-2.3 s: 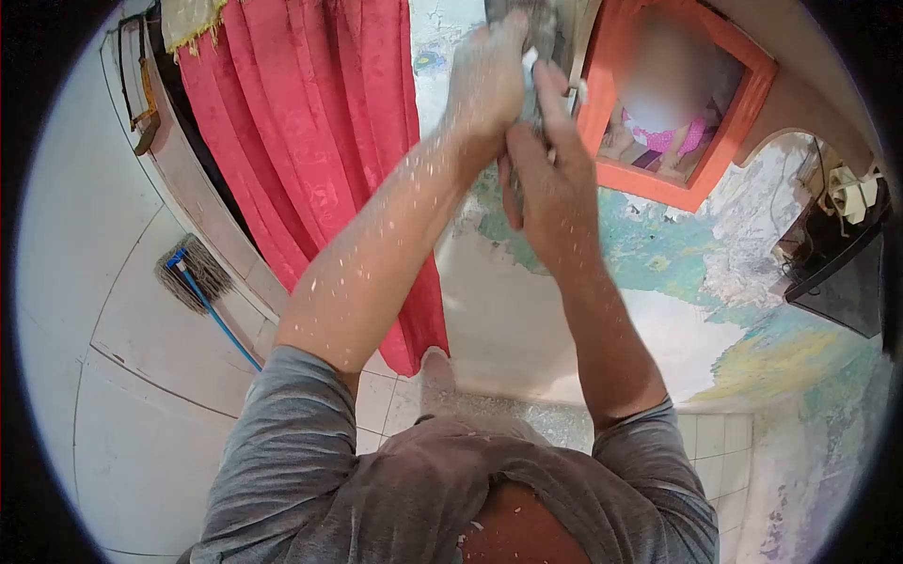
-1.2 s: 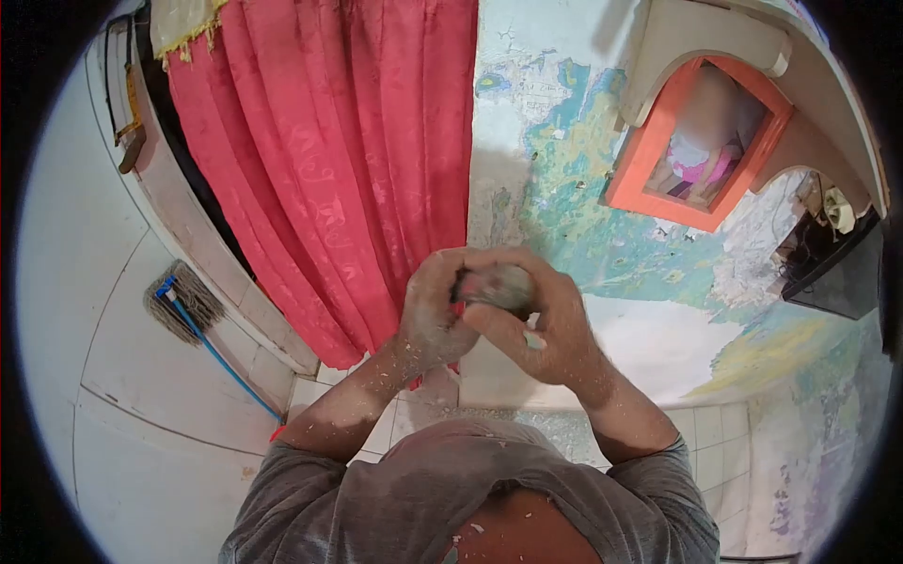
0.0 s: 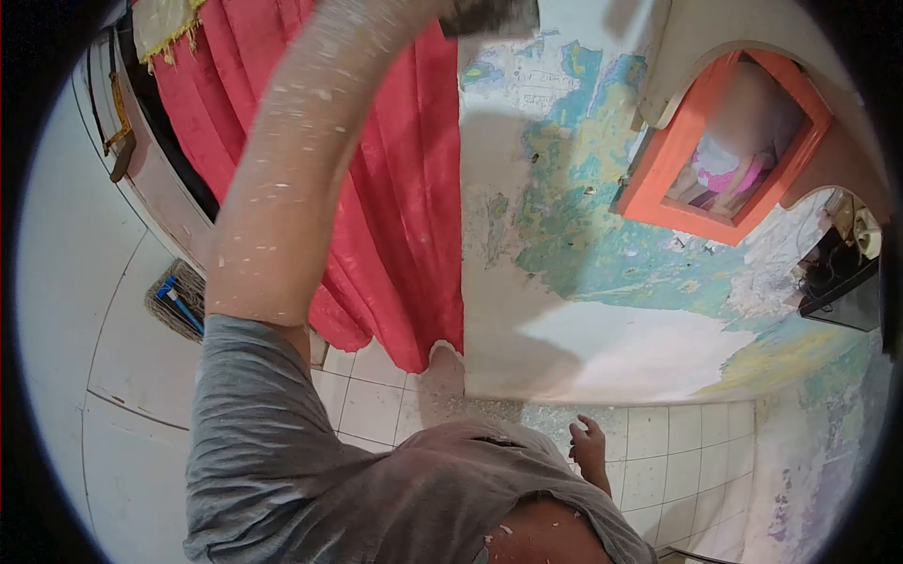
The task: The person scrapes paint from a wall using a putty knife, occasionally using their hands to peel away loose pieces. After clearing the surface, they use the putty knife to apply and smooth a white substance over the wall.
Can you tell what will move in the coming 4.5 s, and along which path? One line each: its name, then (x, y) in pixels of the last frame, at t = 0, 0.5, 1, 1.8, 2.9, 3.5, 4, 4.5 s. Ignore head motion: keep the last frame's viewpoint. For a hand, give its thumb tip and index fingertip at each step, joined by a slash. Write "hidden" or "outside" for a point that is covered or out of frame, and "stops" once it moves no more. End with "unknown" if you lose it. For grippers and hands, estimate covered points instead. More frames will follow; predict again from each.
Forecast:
metal putty knife: (483, 14) (485, 27) (478, 30) (466, 36) (434, 70) (440, 79) (462, 94) (442, 58)

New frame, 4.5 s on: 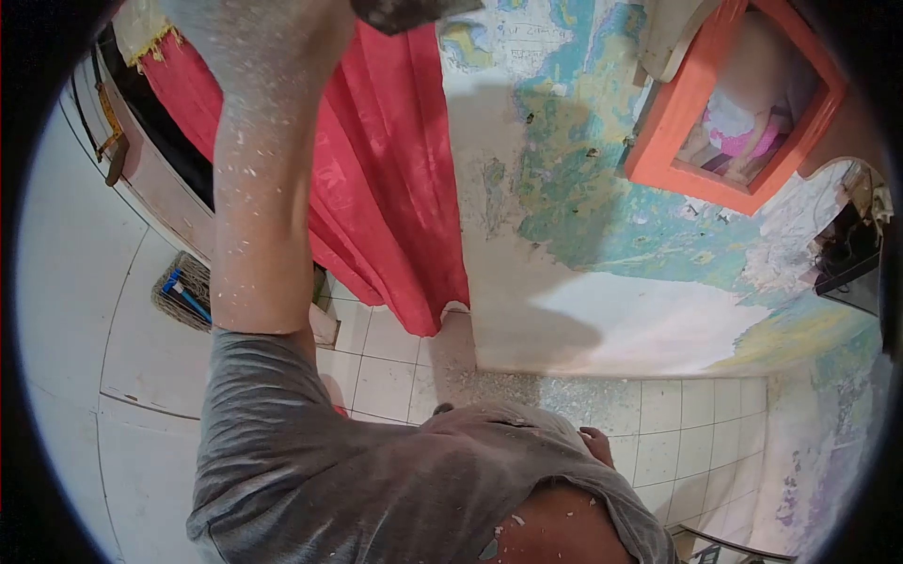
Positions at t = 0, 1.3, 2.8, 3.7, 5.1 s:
metal putty knife: (401, 10) (437, 58) (471, 26) (463, 14) outside
right hand: (577, 434)/(582, 427) (513, 227)/(498, 185) (532, 220)/(514, 186) stops

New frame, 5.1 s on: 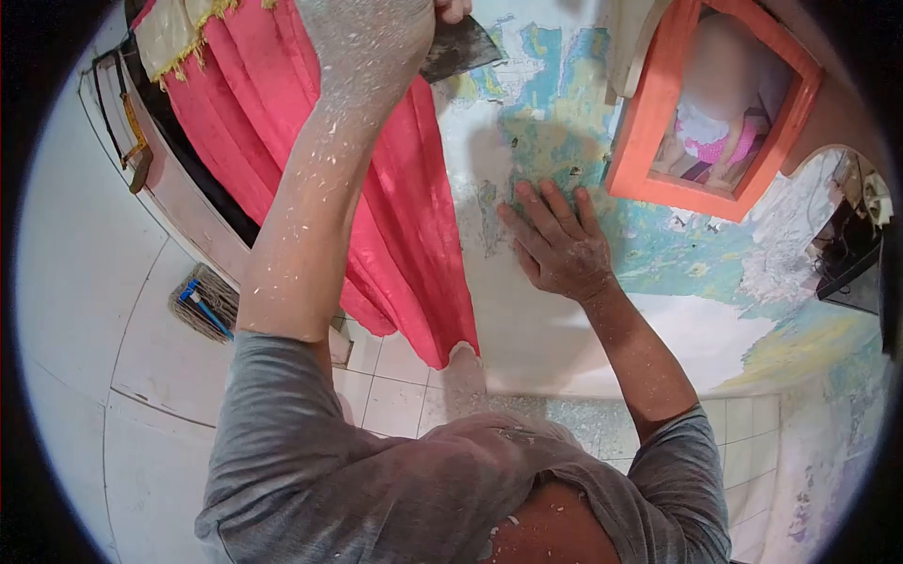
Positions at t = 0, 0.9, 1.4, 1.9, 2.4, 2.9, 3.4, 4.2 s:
metal putty knife: (450, 39) (478, 80) (469, 76) (458, 32) outside outside (463, 34) (462, 5)

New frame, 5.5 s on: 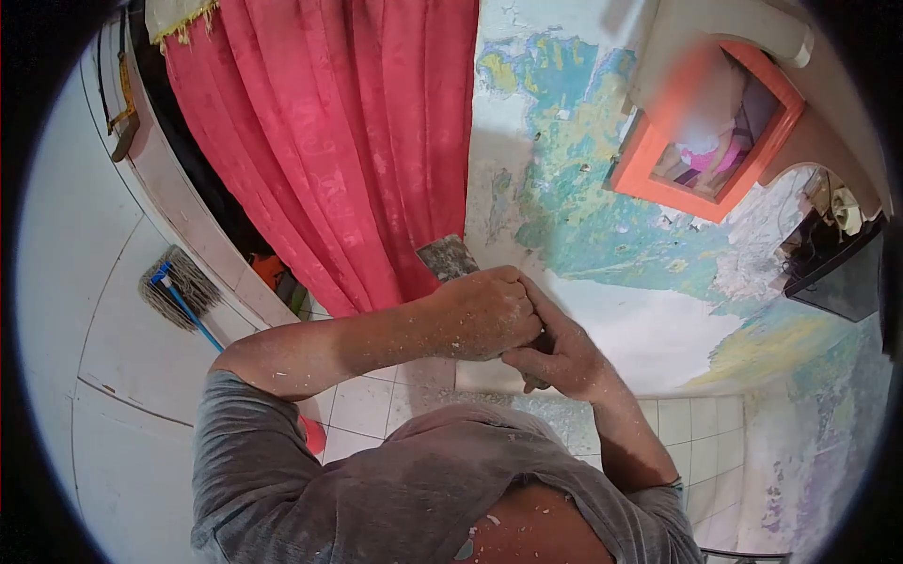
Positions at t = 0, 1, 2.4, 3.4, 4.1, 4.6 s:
metal putty knife: (477, 288) (570, 156) (598, 128) (630, 67) (589, 144) (584, 134)
left hand: (513, 337)/(512, 328) (585, 127)/(577, 157) (608, 98)/(599, 109) (641, 41)/(640, 59) (602, 105)/(604, 130) (602, 103)/(596, 109)
right hand: (510, 357)/(517, 287) (575, 215)/(590, 158) (614, 169)/(617, 123) (644, 113)/(638, 76) (598, 192)/(603, 142) (593, 189)/(605, 140)

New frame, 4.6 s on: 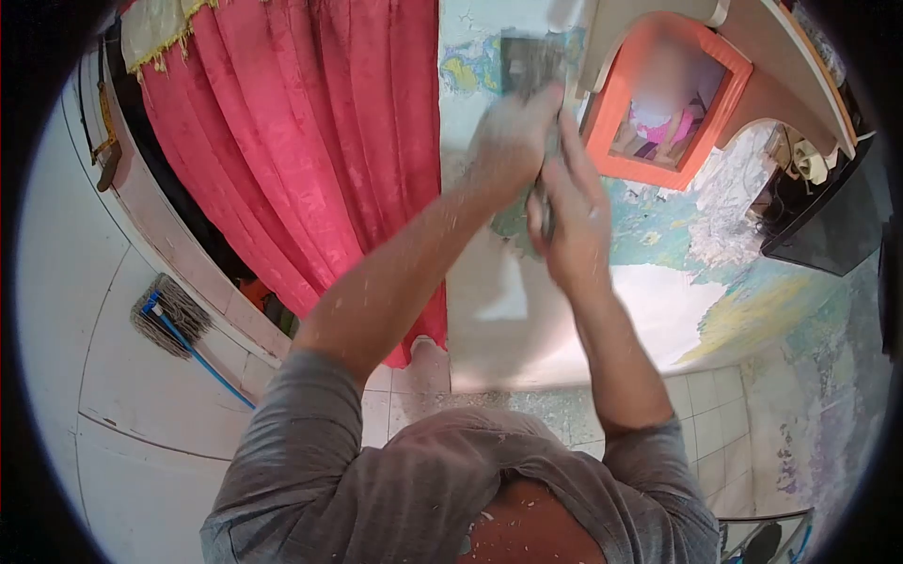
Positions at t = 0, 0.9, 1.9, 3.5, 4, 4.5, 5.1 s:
metal putty knife: (540, 120) (528, 138) (516, 120) (502, 129) (480, 83) (476, 98) (496, 90)
left hand: (554, 91)/(551, 98) (542, 101)/(540, 135) (534, 82)/(528, 96) (517, 96)/(512, 111) (501, 68)/(504, 85) (501, 64)/(493, 57) (509, 54)/(516, 83)
right hand: (552, 166)/(561, 123) (542, 186)/(544, 130) (526, 171)/(529, 108) (504, 172)/(511, 113) (486, 145)/(493, 87) (485, 128)/(497, 62) (504, 145)/(497, 100)

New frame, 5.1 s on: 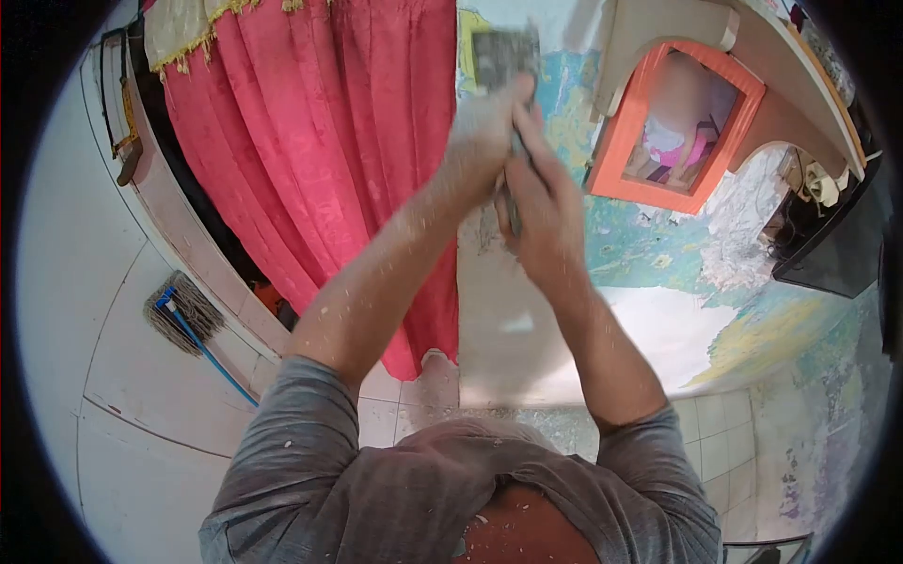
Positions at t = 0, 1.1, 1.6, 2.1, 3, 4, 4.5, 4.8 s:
metal putty knife: (511, 113) (479, 58) (469, 92) (520, 117) (524, 122) (549, 113) (567, 62) (568, 131)
left hand: (524, 77)/(531, 106) (489, 33)/(507, 65) (476, 44)/(492, 62) (536, 82)/(541, 112) (534, 79)/(546, 110) (568, 94)/(570, 118) (577, 30)/(582, 52) (574, 106)/(584, 137)
right hand: (517, 169)/(512, 123) (487, 113)/(485, 64) (474, 128)/(475, 81) (524, 166)/(516, 120) (534, 157)/(534, 103) (554, 176)/(555, 119) (580, 115)/(565, 67) (571, 196)/(563, 148)

